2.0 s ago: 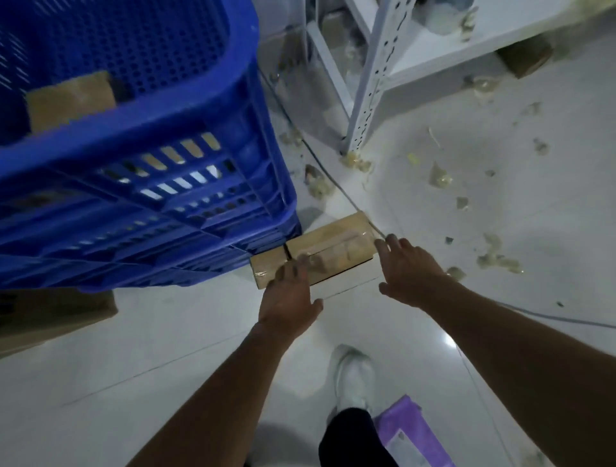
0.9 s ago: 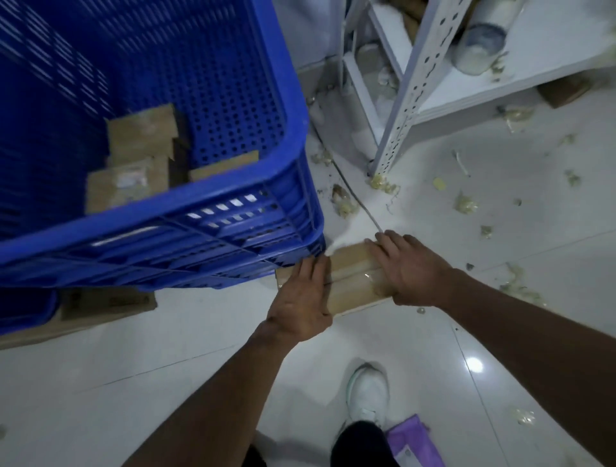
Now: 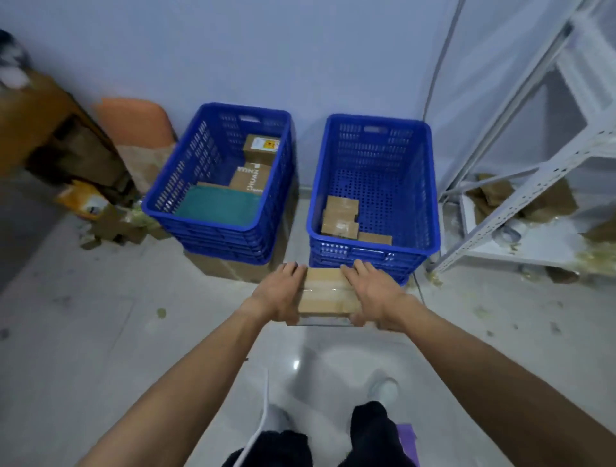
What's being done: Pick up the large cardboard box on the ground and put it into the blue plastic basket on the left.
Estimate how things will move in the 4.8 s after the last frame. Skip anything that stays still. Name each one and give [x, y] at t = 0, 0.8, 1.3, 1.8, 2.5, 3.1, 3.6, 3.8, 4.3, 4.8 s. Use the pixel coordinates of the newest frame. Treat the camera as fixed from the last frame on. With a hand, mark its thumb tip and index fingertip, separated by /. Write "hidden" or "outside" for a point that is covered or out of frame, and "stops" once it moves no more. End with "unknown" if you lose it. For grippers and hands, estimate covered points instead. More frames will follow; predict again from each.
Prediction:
large cardboard box with white label: [326, 294] [191, 225] [200, 154] [196, 140] [216, 153] [219, 152] [219, 165] [220, 170] stops
left hand: [299, 323]/[305, 270] [173, 255]/[161, 201] [185, 174]/[180, 131] [181, 157]/[180, 133] [204, 161]/[199, 164] [204, 153]/[201, 156] [205, 175]/[200, 166] [205, 179]/[205, 177] [210, 175]/[210, 172] [198, 142]/[192, 137]
right hand: [347, 321]/[342, 262] [209, 239]/[195, 183] [216, 161]/[207, 122] [205, 139]/[204, 115] [217, 149]/[235, 150] [219, 161]/[234, 155] [215, 178]/[229, 165] [217, 182]/[230, 173] [216, 175]/[227, 175] [226, 147]/[236, 152]

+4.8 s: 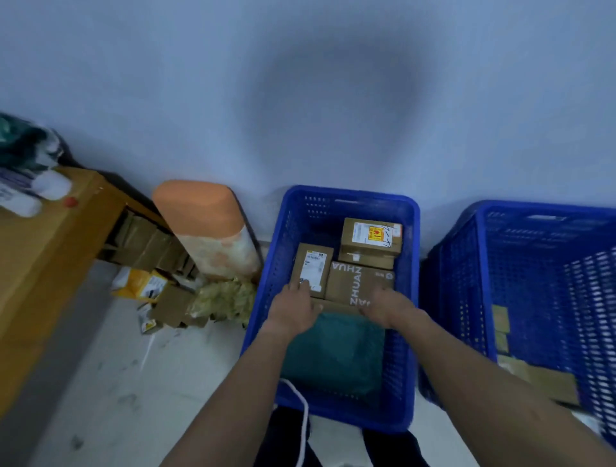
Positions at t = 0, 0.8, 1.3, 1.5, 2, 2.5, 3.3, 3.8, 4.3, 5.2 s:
large cardboard box with yellow sticker: [552, 448] [552, 448] [552, 448] [552, 448] [552, 448] [552, 448] [552, 448] [548, 453] outside outside
left hand: [321, 302]/[305, 282] [393, 387]/[374, 336] outside outside outside outside outside/[570, 452] outside/[549, 437] outside outside
right hand: [364, 307]/[373, 304] outside/[519, 441] outside outside outside outside outside/[599, 457] outside/[571, 444] outside outside

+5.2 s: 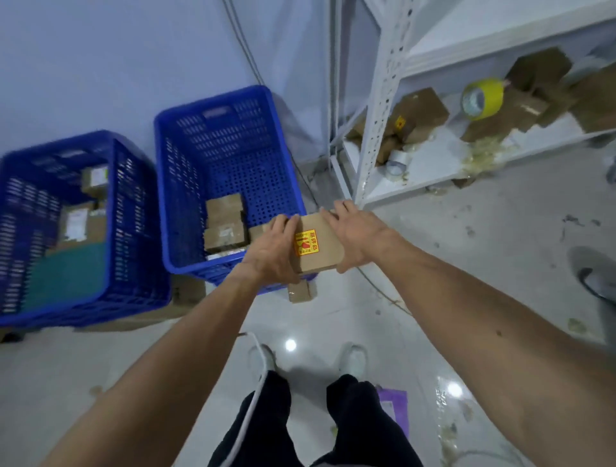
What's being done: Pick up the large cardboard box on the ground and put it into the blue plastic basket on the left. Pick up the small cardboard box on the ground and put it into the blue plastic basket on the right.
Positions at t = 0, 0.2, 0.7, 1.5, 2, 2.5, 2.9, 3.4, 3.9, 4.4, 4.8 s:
large cardboard box with yellow sticker: [312, 245] [255, 248] [69, 302] outside outside [23, 220] [78, 212] [105, 222] [100, 217] stops
left hand: [307, 281]/[299, 217] [252, 288]/[232, 218] [60, 355]/[26, 290] outside outside [2, 246]/[6, 205] [65, 228]/[67, 195] [95, 238]/[96, 205] [52, 233]/[50, 197] outside outside
right hand: [337, 274]/[323, 206] [282, 279]/[259, 203] [89, 339]/[60, 263] outside outside [24, 236]/[27, 194] [88, 225]/[81, 191] [120, 227]/[113, 202] [84, 233]/[93, 220] [49, 229]/[64, 217] [52, 269]/[78, 255]

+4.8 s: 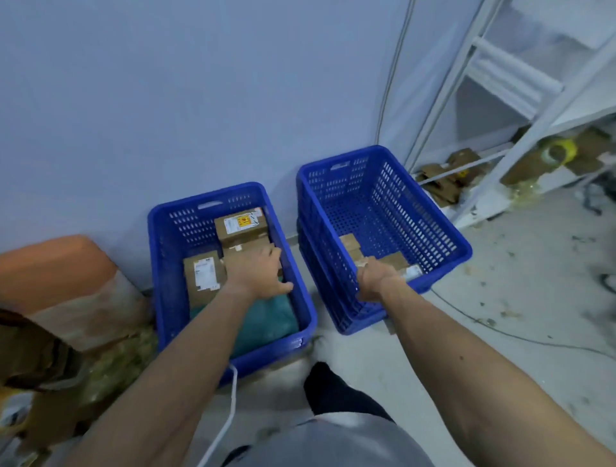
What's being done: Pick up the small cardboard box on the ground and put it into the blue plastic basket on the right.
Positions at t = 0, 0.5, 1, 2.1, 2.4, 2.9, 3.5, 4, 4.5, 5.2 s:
small taped cardboard box: hidden [405, 324] [405, 324] [405, 324] [405, 324] [410, 321] [422, 325] [480, 330] [529, 301] [524, 250]
left hand: [295, 282]/[275, 256] [393, 331]/[375, 286] [530, 383]/[497, 338] [470, 356]/[451, 339] [430, 338]/[417, 322] [406, 327]/[403, 314] [419, 331]/[414, 314] [483, 345]/[467, 320] [542, 324]/[514, 287] [532, 274]/[501, 240]
right hand: [360, 290]/[363, 279] [471, 360]/[481, 329] [589, 418]/[587, 367] [496, 351]/[487, 332] [449, 334]/[443, 318] [417, 328]/[411, 308] [429, 332]/[424, 315] [497, 337]/[480, 303] [561, 320]/[535, 283] [553, 258]/[527, 221]

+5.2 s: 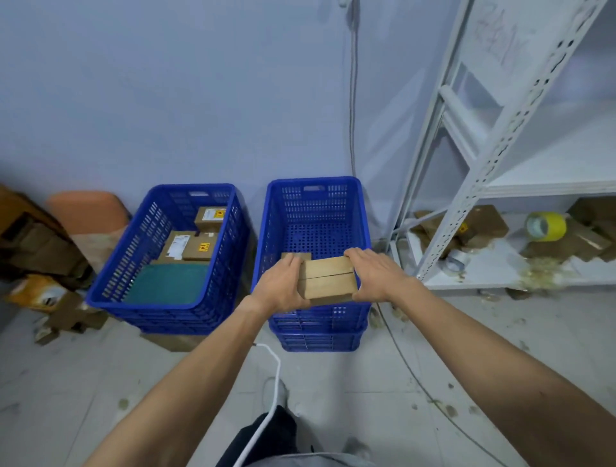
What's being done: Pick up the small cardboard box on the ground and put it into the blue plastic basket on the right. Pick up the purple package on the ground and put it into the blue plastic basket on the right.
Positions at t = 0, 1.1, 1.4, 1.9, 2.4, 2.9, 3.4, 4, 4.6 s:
small taped cardboard box: [327, 280] [318, 231] [323, 249] [327, 272] [330, 268] stops
left hand: [314, 302]/[305, 263] [310, 244]/[309, 223] [317, 258]/[313, 238] [324, 278]/[321, 260] [322, 262]/[318, 243] [325, 248]/[313, 229] [322, 266]/[319, 244] [314, 416]/[337, 376] outside
right hand: [352, 298]/[345, 255] [328, 241]/[325, 214] [333, 256]/[328, 234] [337, 280]/[332, 259] [339, 264]/[339, 253] [346, 253]/[348, 243] [357, 297]/[373, 285] outside outside

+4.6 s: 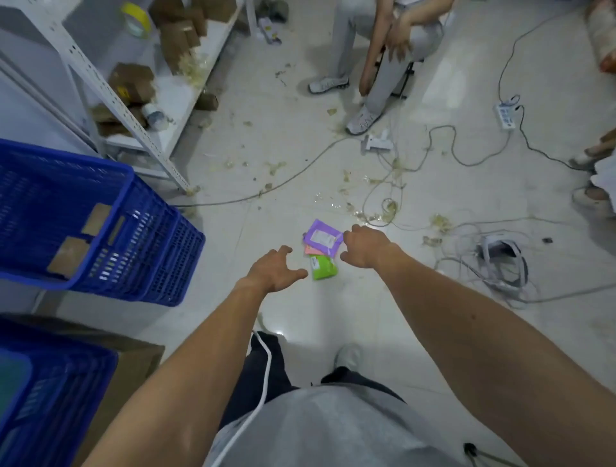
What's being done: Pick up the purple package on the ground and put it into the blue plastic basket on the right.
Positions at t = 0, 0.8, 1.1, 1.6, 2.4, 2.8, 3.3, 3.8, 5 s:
purple package with white label: [323, 238] [323, 238] [323, 238] [323, 238] [327, 244] [319, 233] [281, 227] [153, 243] outside
left hand: [307, 273]/[289, 251] [322, 243]/[310, 235] [323, 240]/[314, 237] [317, 250]/[319, 255] [316, 248]/[318, 250] [304, 240]/[308, 241] [264, 243]/[269, 242] [121, 286]/[133, 289] outside
right hand: [341, 252]/[347, 238] [365, 237]/[370, 228] [362, 236]/[364, 230] [343, 245]/[344, 242] [340, 233]/[339, 236] [335, 221]/[334, 223] [304, 203]/[301, 209] [174, 205]/[182, 212] [2, 160]/[13, 165]

